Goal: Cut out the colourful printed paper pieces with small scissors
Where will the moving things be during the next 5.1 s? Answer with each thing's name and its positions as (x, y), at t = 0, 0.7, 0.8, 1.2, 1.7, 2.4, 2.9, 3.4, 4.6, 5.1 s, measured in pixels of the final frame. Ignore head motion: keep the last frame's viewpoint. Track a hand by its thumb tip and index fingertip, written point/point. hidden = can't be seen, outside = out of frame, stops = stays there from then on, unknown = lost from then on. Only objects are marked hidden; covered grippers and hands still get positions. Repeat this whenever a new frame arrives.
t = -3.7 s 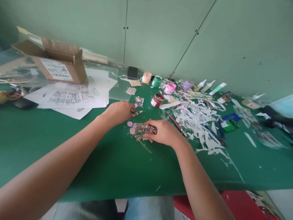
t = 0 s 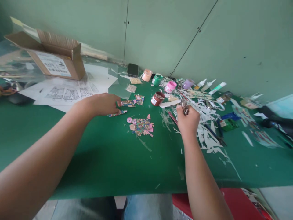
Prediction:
metal plier-style hole punch: (185, 106) (200, 99) (200, 105) (153, 159) (151, 154) (169, 150) stops
pink craft knife: (173, 119) (173, 119) (173, 119) (173, 119) (173, 119) (174, 119) (155, 153) (157, 154) (152, 156) (145, 150)
narrow colourful printed paper cutout: (117, 113) (143, 108) (156, 120) (152, 112) (151, 105) (141, 98) (140, 100) (141, 103) stops
left hand: (117, 112)/(119, 109) (139, 107)/(142, 107) (149, 116)/(155, 116) (148, 110)/(152, 109) (147, 105)/(150, 103) (137, 96)/(139, 95) (136, 98)/(139, 97) (136, 102)/(140, 100) (137, 103)/(140, 102) (138, 104)/(141, 103)
right hand: (179, 107)/(183, 114) (190, 104)/(191, 103) (190, 109)/(192, 111) (157, 155)/(148, 143) (153, 151)/(151, 147) (177, 122)/(177, 124) (164, 152)/(164, 153) (163, 154)/(163, 157) (157, 156)/(158, 162) (148, 150)/(150, 154)

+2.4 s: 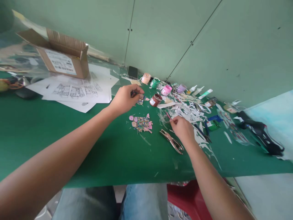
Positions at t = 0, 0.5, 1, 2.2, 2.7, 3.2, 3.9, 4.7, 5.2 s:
pink craft knife: (170, 118) (156, 144) (157, 146) (153, 147) (147, 142) (141, 135) (142, 138) (159, 137) (151, 139)
left hand: (140, 96)/(142, 95) (139, 98)/(142, 97) (138, 101)/(142, 100) (139, 102)/(142, 102) (140, 103)/(142, 102) (139, 103)/(142, 102) (138, 100)/(141, 99) stops
right hand: (172, 121)/(172, 122) (161, 145)/(161, 147) (160, 146)/(160, 150) (156, 149)/(156, 154) (148, 143)/(150, 148) (142, 136)/(144, 140) (139, 140)/(142, 143) (160, 138)/(158, 135) (151, 140)/(148, 137)

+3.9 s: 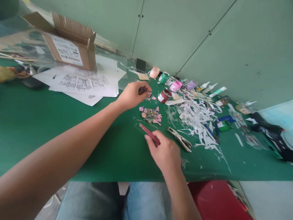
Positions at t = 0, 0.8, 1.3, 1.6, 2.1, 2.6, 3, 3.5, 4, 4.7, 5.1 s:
pink craft knife: (150, 134) (167, 135) (159, 137) (151, 136) (121, 112) (143, 139) (155, 155) (155, 156) (180, 164) (170, 126) (172, 119)
narrow colourful printed paper cutout: (151, 97) (149, 96) (148, 96) (145, 90) (122, 59) (126, 62) (130, 66) (139, 83) (140, 83) (147, 95) (152, 119)
left hand: (146, 94)/(149, 93) (146, 95)/(149, 94) (146, 95)/(149, 94) (144, 89)/(146, 88) (123, 58)/(119, 54) (126, 59)/(122, 59) (130, 63)/(125, 62) (140, 80)/(140, 79) (141, 82)/(141, 80) (148, 97)/(149, 96) (149, 116)/(151, 118)
right hand: (146, 136)/(149, 140) (168, 136)/(165, 132) (158, 138)/(155, 134) (151, 139)/(150, 138) (132, 115)/(125, 114) (149, 133)/(141, 137) (158, 145)/(151, 149) (165, 148)/(148, 141) (188, 161)/(174, 145) (170, 130)/(168, 127) (170, 123)/(170, 123)

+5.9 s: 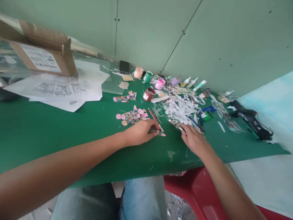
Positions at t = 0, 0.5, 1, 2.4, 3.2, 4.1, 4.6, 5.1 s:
metal plier-style hole punch: (178, 126) (176, 144) (171, 145) (179, 136) (216, 140) (206, 113) (203, 112) (208, 110)
narrow colourful printed paper cutout: (158, 133) (154, 132) (154, 133) (155, 136) (153, 135) stops
left hand: (154, 133)/(158, 131) (154, 134)/(154, 133) (154, 136)/(155, 135) (164, 143)/(162, 136) (183, 203)/(187, 203) unknown
right hand: (182, 131)/(178, 125) (174, 147)/(172, 148) (174, 147)/(171, 145) (175, 140)/(175, 135) (207, 138)/(211, 136) (199, 108)/(201, 107) (196, 109)/(197, 110) (203, 103)/(205, 104)

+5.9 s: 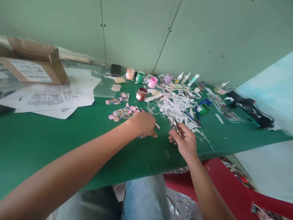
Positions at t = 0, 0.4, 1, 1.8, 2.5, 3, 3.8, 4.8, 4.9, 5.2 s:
metal plier-style hole punch: (176, 129) (175, 127) (171, 129) (162, 137) (165, 142) (165, 142) (161, 131) (169, 133) (167, 134) (166, 138)
narrow colourful printed paper cutout: (143, 136) (149, 130) (150, 126) (149, 131) (150, 131) (149, 130) (149, 125) (150, 119) (149, 118) (151, 128)
left hand: (155, 134)/(150, 126) (146, 132)/(144, 127) (144, 125)/(150, 125) (144, 127)/(147, 124) (145, 128)/(148, 124) (145, 127)/(148, 124) (149, 126)/(147, 131) (153, 119)/(153, 116) (153, 118)/(152, 114) (150, 123)/(149, 118)
right hand: (170, 130)/(172, 129) (170, 128)/(173, 129) (168, 131)/(170, 132) (162, 139)/(162, 139) (173, 130)/(173, 128) (176, 127)/(178, 118) (161, 133)/(160, 133) (167, 133)/(167, 133) (165, 135)/(166, 135) (164, 139)/(163, 138)

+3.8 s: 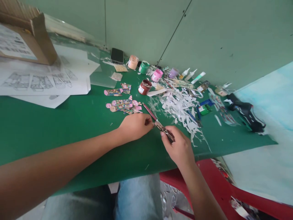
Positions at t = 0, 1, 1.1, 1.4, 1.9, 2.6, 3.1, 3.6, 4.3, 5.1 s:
metal plier-style hole punch: (164, 131) (173, 133) (170, 134) (169, 139) (163, 138) (164, 138) (163, 137) (163, 137) (161, 133) (167, 129)
narrow colourful printed paper cutout: (152, 123) (154, 117) (153, 116) (154, 127) (150, 129) (150, 129) (150, 129) (151, 127) (151, 126) (156, 120)
left hand: (152, 124)/(148, 128) (157, 117)/(157, 113) (157, 116)/(156, 111) (152, 121)/(152, 115) (146, 125)/(146, 124) (147, 125)/(147, 124) (148, 125)/(147, 124) (147, 125)/(147, 124) (150, 127)/(149, 129) (153, 118)/(153, 125)
right hand: (163, 133)/(162, 132) (170, 133)/(170, 132) (168, 135)/(168, 134) (166, 139)/(165, 137) (164, 139)/(164, 138) (165, 140)/(164, 136) (173, 134)/(172, 129) unknown

